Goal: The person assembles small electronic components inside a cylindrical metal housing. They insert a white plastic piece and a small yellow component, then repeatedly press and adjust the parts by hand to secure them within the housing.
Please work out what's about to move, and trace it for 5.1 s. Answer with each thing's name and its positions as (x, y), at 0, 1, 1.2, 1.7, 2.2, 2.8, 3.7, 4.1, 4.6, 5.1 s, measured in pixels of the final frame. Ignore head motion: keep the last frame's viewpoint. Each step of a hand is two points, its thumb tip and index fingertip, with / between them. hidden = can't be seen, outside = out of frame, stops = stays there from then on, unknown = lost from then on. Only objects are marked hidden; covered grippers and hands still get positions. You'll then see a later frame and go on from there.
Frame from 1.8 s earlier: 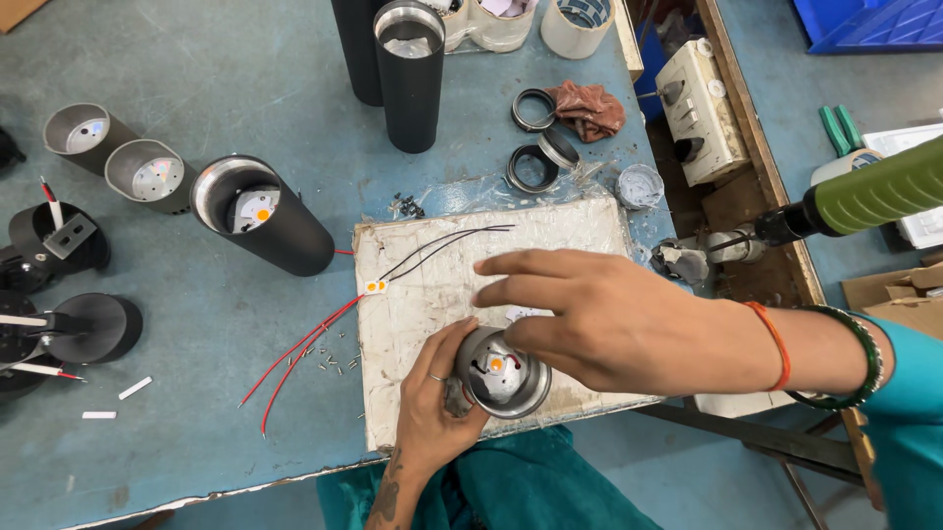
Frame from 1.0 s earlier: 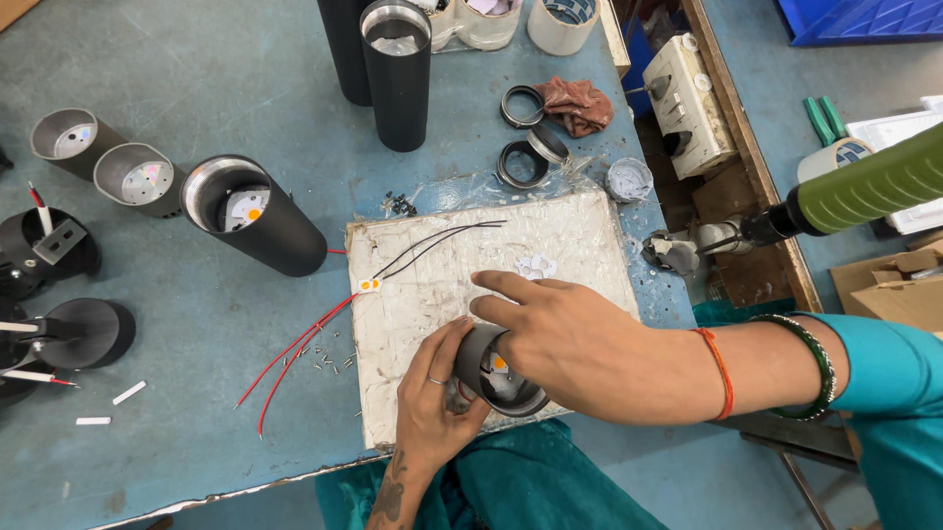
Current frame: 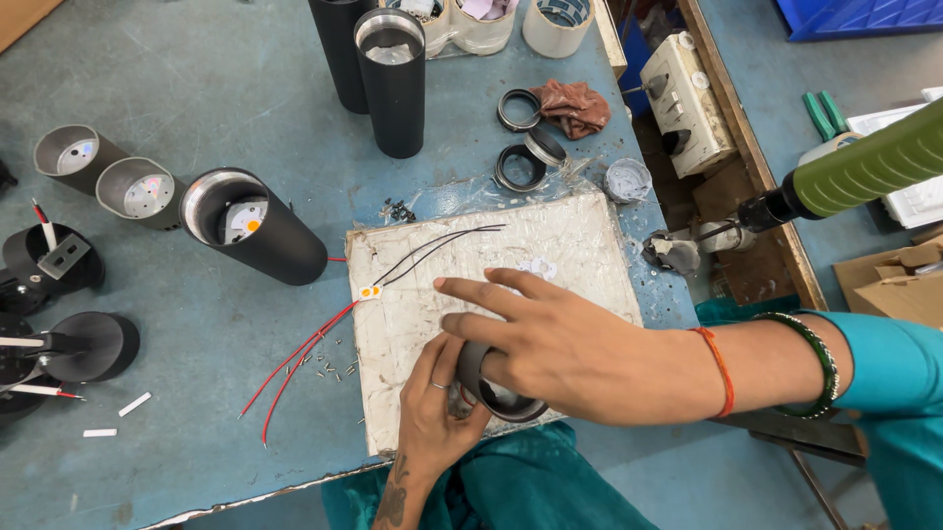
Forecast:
right hand: (526, 382)/(530, 368) (518, 389)/(516, 378) (523, 378)/(521, 357) (541, 373)/(525, 352) (526, 377)/(517, 361) (525, 377)/(509, 360) (524, 368)/(503, 349) (519, 359)/(493, 342) (508, 364)/(504, 348) (507, 367)/(508, 349)

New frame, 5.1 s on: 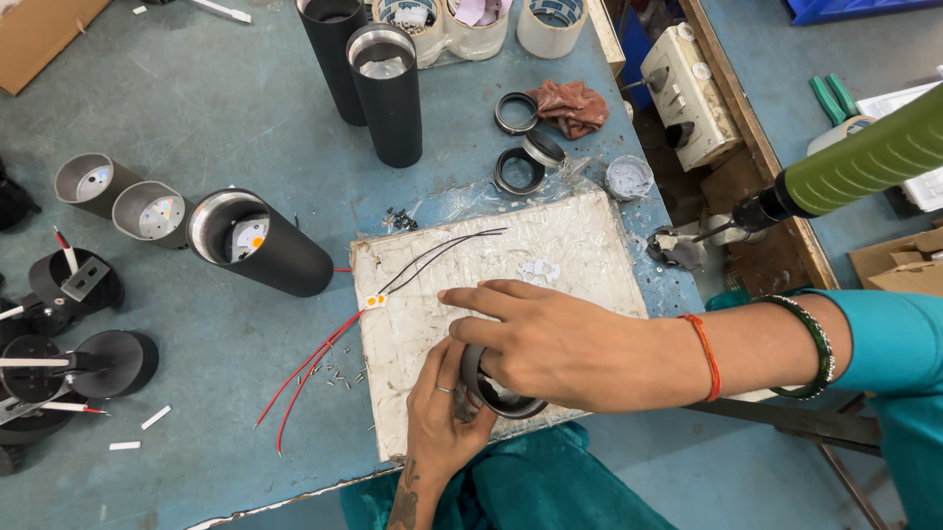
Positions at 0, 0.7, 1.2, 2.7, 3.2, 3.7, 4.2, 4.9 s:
white plastic LED holder piece: hidden hidden hidden hidden hidden (536, 284) (541, 291) (517, 352)
left hand: (495, 394)/(464, 332) (492, 392)/(461, 332) (493, 389)/(458, 330) (492, 398)/(464, 331) (490, 395)/(464, 328) (495, 394)/(468, 327) (503, 401)/(476, 330) (504, 417)/(459, 345)
right hand: (523, 376)/(524, 359) (512, 383)/(505, 360) (505, 377)/(495, 353) (530, 372)/(515, 357) (521, 370)/(510, 352) (560, 320)/(537, 294) (555, 323)/(534, 293) (559, 392)/(515, 365)

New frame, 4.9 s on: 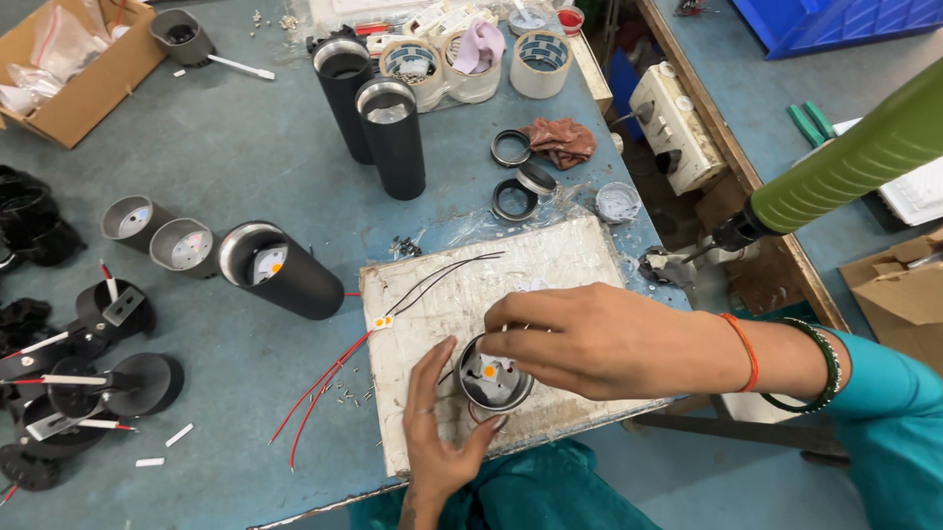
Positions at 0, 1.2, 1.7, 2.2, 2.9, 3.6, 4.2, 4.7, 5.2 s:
white plastic LED holder piece: (491, 340) (477, 371) (492, 374) (482, 373) stops
left hand: (494, 413)/(449, 346) (467, 390)/(466, 385) (489, 403)/(434, 355) (508, 405)/(443, 356) (510, 403)/(448, 355) (512, 401)/(453, 355) (513, 402)/(457, 357) (512, 400)/(454, 358) (511, 404)/(452, 363)
right hand: (528, 374)/(488, 350) (511, 396)/(471, 363) (519, 382)/(482, 359) (497, 367)/(478, 351) (504, 362)/(488, 340) (503, 364)/(493, 345) (515, 362)/(491, 343) (514, 362)/(493, 345) (504, 365)/(489, 350)

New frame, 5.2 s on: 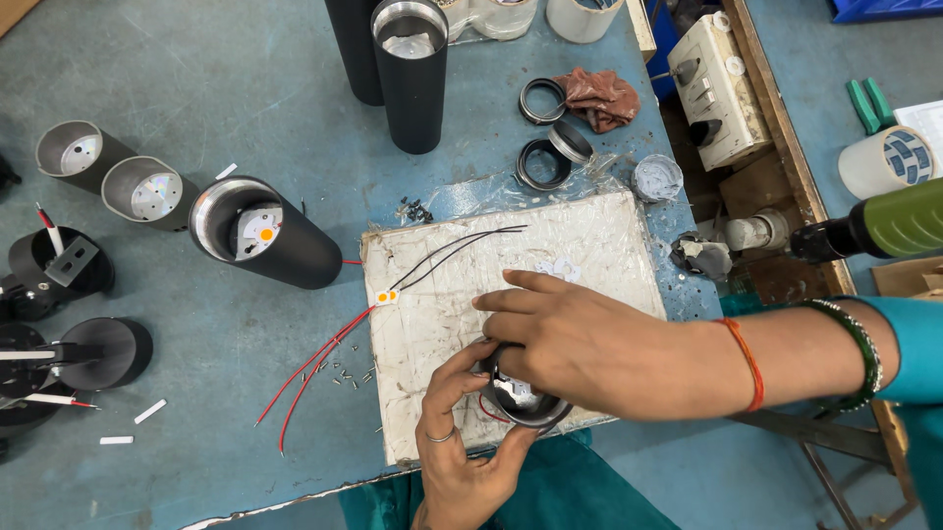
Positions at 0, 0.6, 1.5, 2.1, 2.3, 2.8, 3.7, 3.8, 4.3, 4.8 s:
white plastic LED holder piece: (514, 390) (519, 398) (521, 403) (523, 421) (486, 415) (498, 418) (545, 419) (539, 412) (516, 403) (515, 399)
left hand: (540, 420)/(479, 374) (538, 423)/(477, 376) (535, 426)/(476, 377) (498, 417)/(477, 390) (495, 424)/(483, 399) (483, 428)/(477, 424) (548, 446)/(480, 394) (561, 442)/(475, 374) (540, 421)/(470, 352) (545, 420)/(476, 354)
right hand: (543, 384)/(524, 363) (536, 395)/(518, 373) (557, 406)/(520, 379) (583, 425)/(500, 390) (576, 445)/(477, 411) (548, 438)/(512, 385) (572, 448)/(539, 399) (565, 442)/(539, 396) (539, 407)/(522, 384) (536, 410)/(512, 370)

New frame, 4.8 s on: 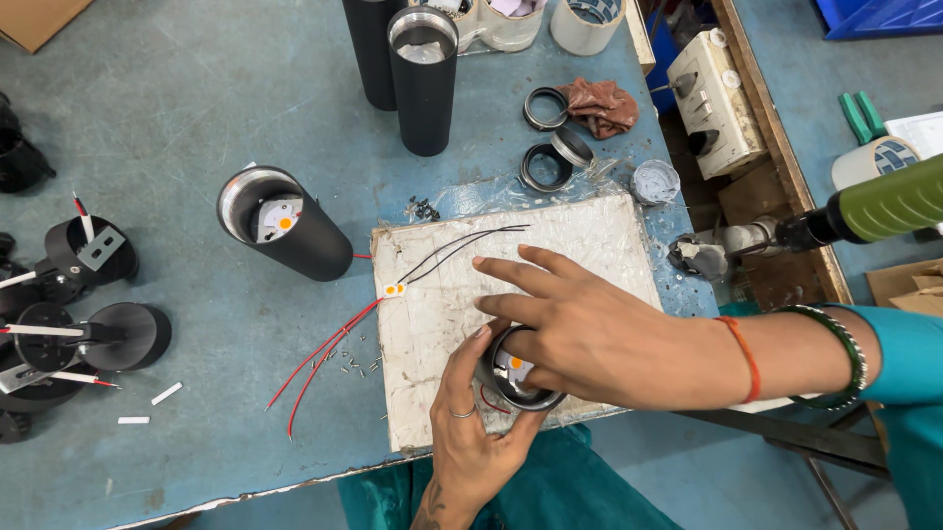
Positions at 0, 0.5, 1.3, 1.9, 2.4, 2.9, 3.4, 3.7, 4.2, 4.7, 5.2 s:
left hand: (545, 398)/(481, 330) (544, 398)/(484, 333) (544, 393)/(490, 332) (538, 396)/(487, 334) (537, 397)/(486, 335) (539, 395)/(484, 334) (538, 393)/(474, 338) (540, 409)/(492, 348) (510, 408)/(501, 377) (505, 405)/(487, 398) (503, 400)/(491, 388)
right hand: (537, 382)/(515, 345) (541, 373)/(524, 345) (541, 364)/(520, 346) (548, 361)/(524, 354) (546, 362)/(526, 352) (542, 362)/(524, 349) (549, 362)/(528, 346) (582, 393)/(551, 346) (555, 440)/(545, 371) (562, 434)/(556, 380) (566, 410)/(552, 368)

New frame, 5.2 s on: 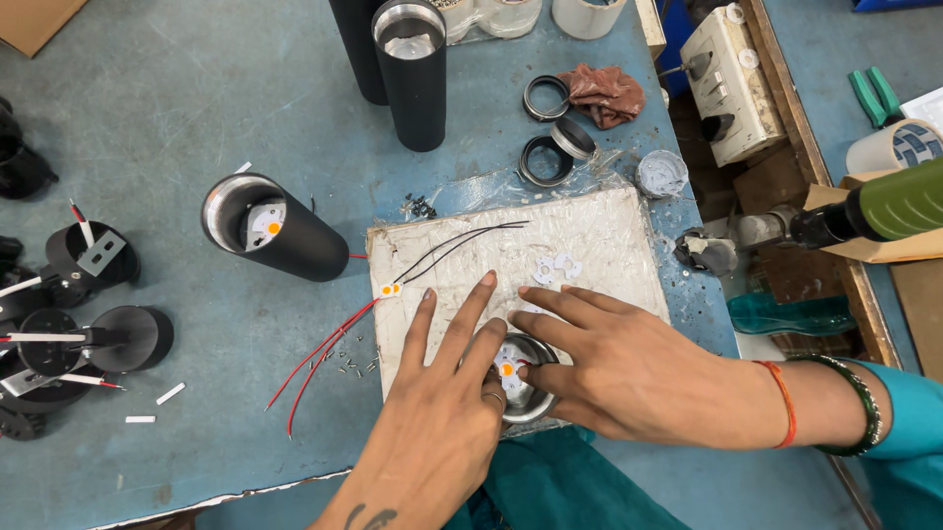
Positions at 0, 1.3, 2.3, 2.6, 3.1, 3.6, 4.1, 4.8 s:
left hand: (490, 412)/(479, 398) (484, 415)/(489, 363) (514, 434)/(489, 349) (523, 418)/(469, 351) (528, 418)/(475, 363) (520, 416)/(465, 369) (533, 432)/(495, 367) (494, 420)/(479, 394)
right hand: (554, 423)/(541, 378) (559, 415)/(542, 374) (533, 394)/(515, 360) (542, 378)/(522, 360) (540, 385)/(519, 366) (527, 389)/(513, 375) (563, 436)/(532, 374) (552, 457)/(547, 392)

